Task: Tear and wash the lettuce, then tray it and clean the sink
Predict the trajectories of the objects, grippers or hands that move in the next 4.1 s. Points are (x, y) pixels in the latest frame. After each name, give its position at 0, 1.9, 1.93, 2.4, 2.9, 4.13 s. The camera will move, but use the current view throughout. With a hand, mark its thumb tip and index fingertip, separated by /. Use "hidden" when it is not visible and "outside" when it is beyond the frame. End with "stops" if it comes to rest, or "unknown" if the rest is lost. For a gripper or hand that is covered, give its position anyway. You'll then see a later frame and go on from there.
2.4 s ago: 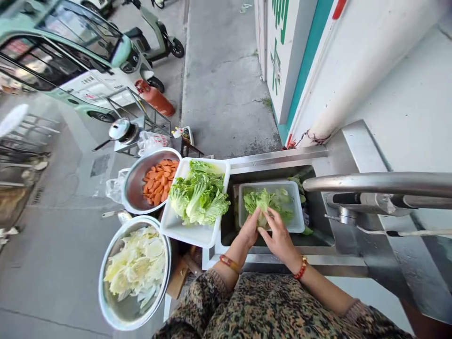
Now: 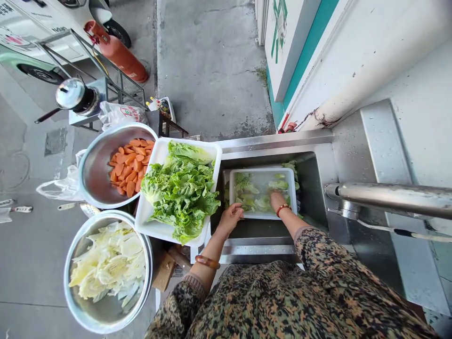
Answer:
handful of pale green lettuce leaves: (247, 190) (238, 204) (238, 204) (244, 206) (249, 200) (233, 207)
left hand: (244, 210)/(243, 206) (249, 200)/(243, 201) (249, 201)/(244, 201) (255, 201)/(252, 202) (262, 200)/(252, 191) (245, 205)/(241, 202)

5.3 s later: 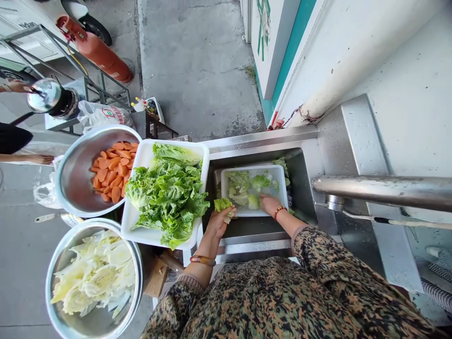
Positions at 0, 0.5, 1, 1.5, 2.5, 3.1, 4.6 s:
right hand: (261, 202)/(260, 204) (253, 197)/(248, 196) (264, 195)/(262, 196) (240, 197)/(235, 197) (251, 193)/(250, 194) (244, 211)/(248, 216) (243, 206)/(243, 206)

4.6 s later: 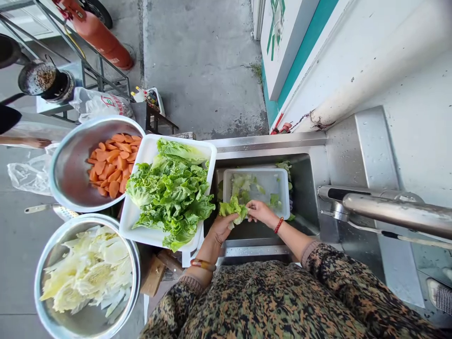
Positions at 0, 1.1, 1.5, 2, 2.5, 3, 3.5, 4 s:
handful of pale green lettuce leaves: (234, 209) (228, 209) (226, 211) (229, 210) (229, 206) (231, 207) (232, 214) (239, 221)
left hand: (240, 214)/(236, 205) (228, 213)/(225, 205) (226, 214)/(223, 206) (235, 214)/(233, 205) (230, 209)/(227, 200) (230, 208)/(226, 200) (234, 216)/(231, 211) (242, 223)/(239, 214)
right hand: (246, 209)/(246, 209) (244, 193)/(238, 193) (255, 183)/(252, 182) (241, 208)/(236, 206) (240, 197)/(235, 201) (267, 181)/(266, 177) (266, 194)/(263, 194) (243, 212)/(244, 213)

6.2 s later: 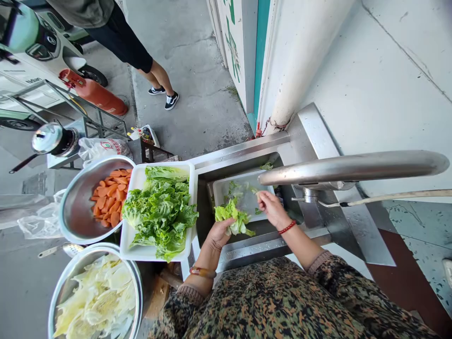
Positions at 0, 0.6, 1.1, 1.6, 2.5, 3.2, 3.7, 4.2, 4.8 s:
handful of pale green lettuce leaves: (233, 218) (237, 210) (221, 216) (220, 217) (219, 219) (214, 223) (215, 223) (214, 222) (208, 221)
left hand: (237, 219)/(237, 211) (243, 211)/(241, 204) (226, 218)/(222, 214) unknown
right hand: (259, 195)/(258, 197) (248, 215)/(242, 204) (234, 221)/(231, 214) (232, 209)/(228, 212) (228, 213)/(226, 210) (237, 211)/(233, 209) (232, 214)/(231, 214) (244, 188)/(243, 185) (218, 225)/(211, 216)

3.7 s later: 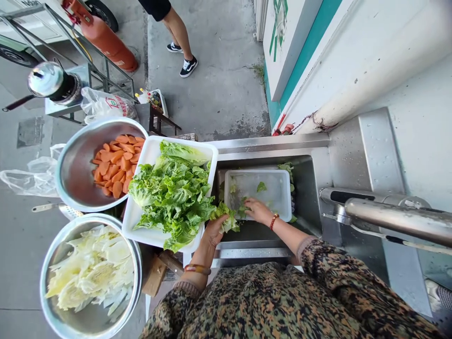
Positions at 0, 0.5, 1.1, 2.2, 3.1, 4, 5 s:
handful of pale green lettuce leaves: (227, 217) (225, 214) (219, 212) (238, 222) (169, 181) hidden (168, 176)
small bunch of lettuce scraps: hidden hidden hidden hidden (258, 222) (256, 220) (259, 232)
left hand: (229, 215)/(227, 211) (231, 215)/(228, 211) (234, 216)/(230, 209) (248, 234)/(243, 215) (169, 212)/(117, 182) unknown
right hand: (246, 210)/(244, 210) (267, 187)/(265, 182) (232, 221)/(225, 210) (267, 196)/(269, 190) (264, 221)/(257, 219) (263, 221)/(259, 215) (269, 234)/(264, 230)

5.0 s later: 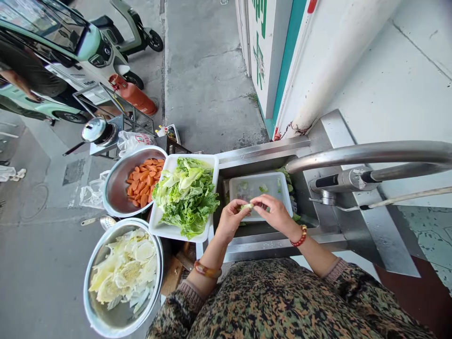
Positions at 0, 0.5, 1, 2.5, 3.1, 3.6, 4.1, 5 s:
small bunch of lettuce scraps: (248, 206) (246, 215) (237, 206) (232, 209) (232, 209) (228, 216) (229, 215) (227, 210)
left hand: (251, 208)/(248, 206) (251, 214)/(250, 213) (241, 205)/(239, 205) (235, 201)/(235, 204) (234, 202)/(233, 206) (229, 210)/(228, 210) (229, 208)/(228, 209) (230, 207)/(229, 207)
right hand: (255, 207)/(252, 205) (256, 209)/(253, 211) (246, 202)/(243, 204) (253, 194)/(251, 195) (247, 196)/(244, 196) (248, 205)/(247, 207) unknown

